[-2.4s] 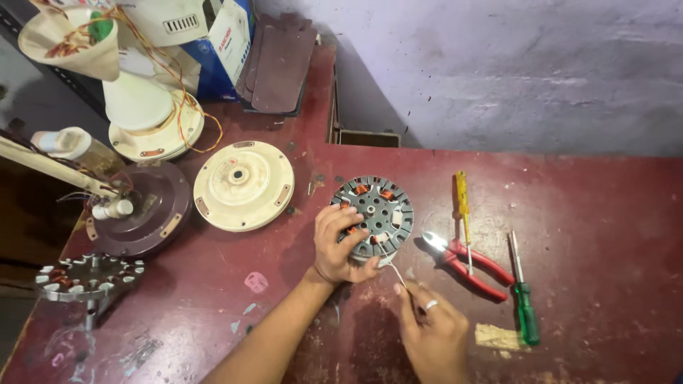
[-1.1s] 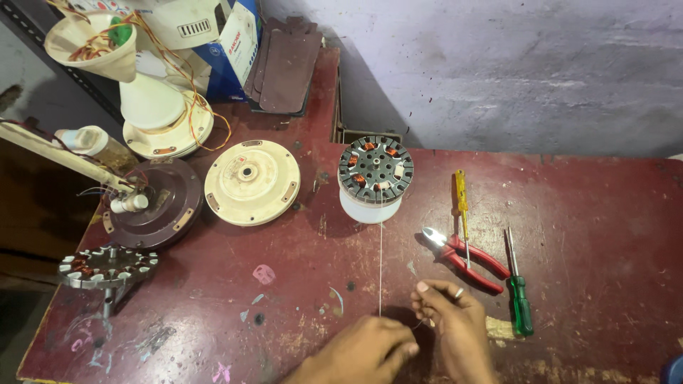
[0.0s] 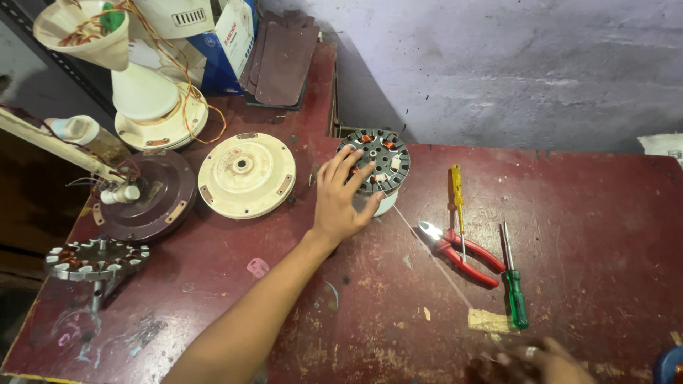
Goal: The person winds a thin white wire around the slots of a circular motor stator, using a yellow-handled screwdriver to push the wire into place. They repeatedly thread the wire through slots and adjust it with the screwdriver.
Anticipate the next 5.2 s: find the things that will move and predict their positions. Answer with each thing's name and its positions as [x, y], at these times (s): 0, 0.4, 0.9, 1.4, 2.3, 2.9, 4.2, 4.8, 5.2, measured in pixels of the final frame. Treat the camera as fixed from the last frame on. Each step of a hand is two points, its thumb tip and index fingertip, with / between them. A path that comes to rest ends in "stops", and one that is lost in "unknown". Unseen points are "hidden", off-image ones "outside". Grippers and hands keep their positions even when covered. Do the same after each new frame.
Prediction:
thin white wire: [438, 265] [467, 250] [434, 218] [392, 186] [407, 221] [398, 244] [437, 210] [433, 229] [457, 232]
round motor stator with copper coils on white base: [374, 161] [372, 158] [364, 157] [357, 160] [368, 193] stops
left hand: [379, 196]/[372, 166] [379, 188]/[366, 162] [371, 192]/[357, 165] [351, 170]/[354, 153] [399, 244]/[418, 218] [385, 247]/[392, 239] [402, 217]/[405, 193] [395, 202]/[394, 198] [387, 187]/[387, 186]
right hand: [511, 346]/[515, 346] [564, 288]/[543, 279] [528, 189]/[517, 181] [420, 175]/[421, 197] [434, 216]/[423, 228] [411, 251]/[405, 245] [427, 212]/[427, 203] [419, 228]/[422, 227] [450, 241]/[447, 239]

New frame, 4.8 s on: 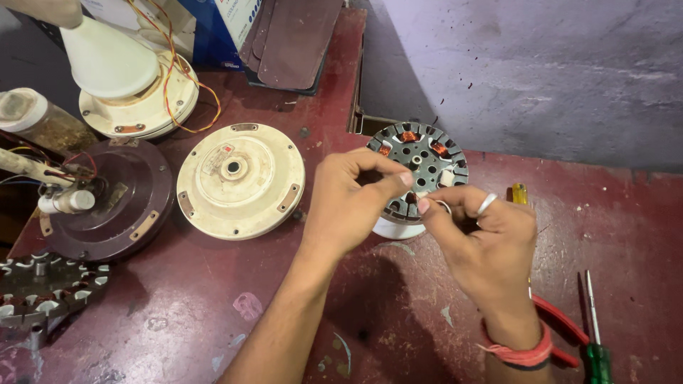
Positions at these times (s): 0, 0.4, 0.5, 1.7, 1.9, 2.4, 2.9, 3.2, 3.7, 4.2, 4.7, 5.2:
thin white wire: [440, 204] [461, 210] [461, 207] [431, 206] [430, 209] [440, 249] [447, 212] [465, 237] [465, 279] [442, 275] [443, 263] [429, 251]
round motor stator with copper coils on white base: [416, 170] [416, 170] [416, 170] [426, 167] [425, 166] [431, 171] stops
left hand: [404, 176]/[404, 172] [398, 161]/[398, 161] [400, 161]/[399, 162] [414, 185]/[418, 181] [406, 178]/[413, 176] [399, 168]/[405, 167] [431, 189]/[433, 191] [425, 189]/[428, 186] [440, 227]/[417, 254] [423, 289]/[425, 295] [426, 276]/[432, 277] [405, 213]/[397, 207]
right hand: [426, 202]/[428, 201] [454, 218]/[451, 217] [448, 213]/[450, 216] [435, 211]/[438, 203] [435, 216]/[442, 220] [463, 278]/[430, 255] [443, 214]/[441, 207] [486, 272]/[491, 270] outside unknown

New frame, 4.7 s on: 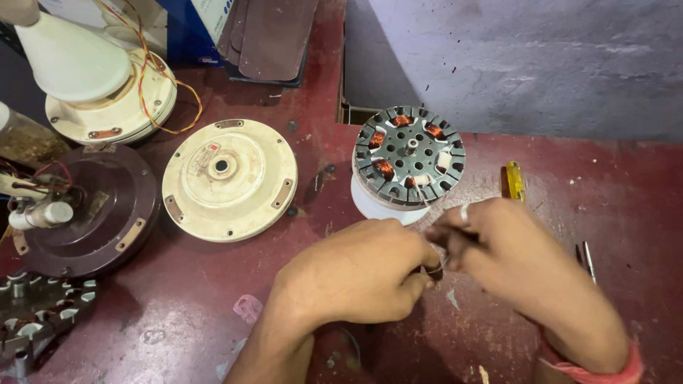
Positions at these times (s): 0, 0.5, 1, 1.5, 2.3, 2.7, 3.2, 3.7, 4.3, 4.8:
thin white wire: [435, 261] [418, 247] [375, 256] [404, 217] [407, 225] [409, 221] [423, 222] [377, 255] [412, 234] [415, 230]
round motor stator with copper coils on white base: [409, 155] [409, 155] [400, 158] [399, 161] [403, 168] [403, 170] [406, 171] [410, 170] [413, 169] [414, 167]
left hand: [415, 282]/[422, 281] [385, 203]/[376, 197] [392, 192]/[396, 179] [391, 192]/[395, 184] [406, 204]/[406, 190] [403, 203]/[404, 191] [403, 207]/[407, 192] [406, 203]/[410, 188] stops
right hand: [443, 236]/[429, 233] [433, 252]/[417, 244] [407, 276]/[388, 260] [375, 263]/[378, 264] [368, 277]/[371, 271] [386, 252]/[391, 256] [435, 240]/[442, 231] [406, 305]/[407, 302] [360, 283]/[375, 289] [368, 275]/[376, 278]

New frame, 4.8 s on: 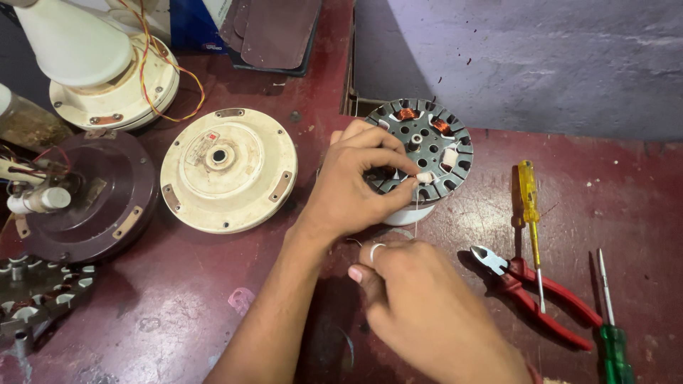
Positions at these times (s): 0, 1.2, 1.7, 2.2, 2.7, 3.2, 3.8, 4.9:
thin white wire: [416, 224] [384, 263] [459, 283] [476, 352] [472, 298] [502, 213] [442, 193] [438, 194]
left hand: [413, 190]/[414, 174] [401, 196]/[419, 177] [423, 309]/[432, 300] [387, 367]/[411, 367] outside/[459, 361] [403, 176]/[384, 136] [437, 172]/[436, 164] [412, 163]/[412, 156]
right hand: [359, 274]/[369, 277] [384, 305]/[399, 294] [653, 302]/[621, 267] [615, 297]/[599, 283] [507, 191]/[497, 189] [511, 179]/[507, 163] [467, 189]/[459, 170] [451, 192]/[451, 198]

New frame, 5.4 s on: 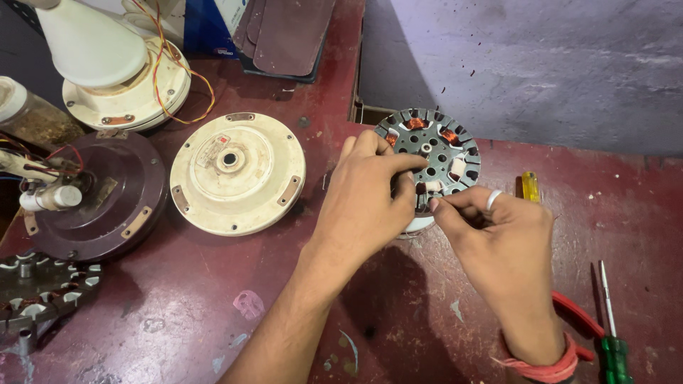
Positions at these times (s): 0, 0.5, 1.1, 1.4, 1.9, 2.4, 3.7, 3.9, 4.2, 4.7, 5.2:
thin white wire: [430, 199] [431, 195] [432, 196] [432, 196] [439, 225] [428, 207] [435, 297] [437, 278] [447, 266] [445, 246] [404, 265]
left hand: [407, 179]/[423, 162] [409, 186]/[427, 171] [410, 175]/[419, 163] [413, 173]/[413, 169] [379, 169]/[388, 160] [410, 193]/[409, 193] [443, 288]/[423, 281] [419, 292]/[438, 290] [411, 318]/[448, 327] [410, 291]/[419, 286] [415, 197]/[417, 175]
right hand: [442, 204]/[439, 200] [445, 202]/[446, 190] [443, 200]/[440, 198] [441, 198]/[441, 196] [454, 248]/[437, 243] [428, 225]/[425, 201] unknown

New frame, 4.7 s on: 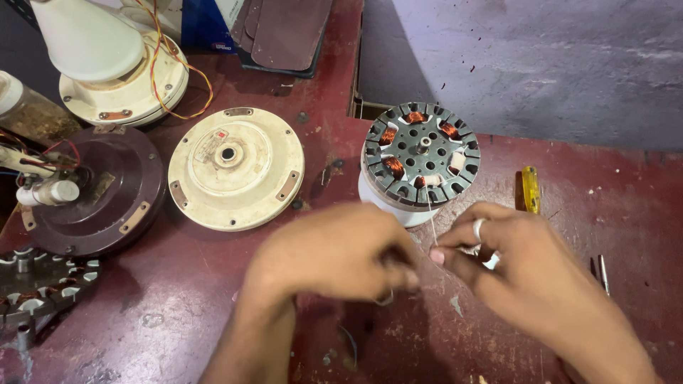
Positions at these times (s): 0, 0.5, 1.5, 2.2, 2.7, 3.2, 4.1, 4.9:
thin white wire: [434, 237] [393, 255] [424, 227] [428, 218] [419, 231] [418, 227] [461, 249] [470, 274]
left hand: [397, 280]/[408, 276] [403, 187]/[406, 165] [425, 188]/[426, 173] [420, 190]/[422, 173] [421, 191]/[396, 181] [419, 189]/[384, 177] [412, 262]/[422, 253] [432, 334]/[442, 300]
right hand: [445, 262]/[441, 255] [416, 285]/[410, 271] [392, 276]/[399, 276] [383, 274]/[401, 280] [371, 279]/[375, 278] [363, 276]/[372, 275] [525, 266]/[521, 277] [570, 193]/[547, 183]

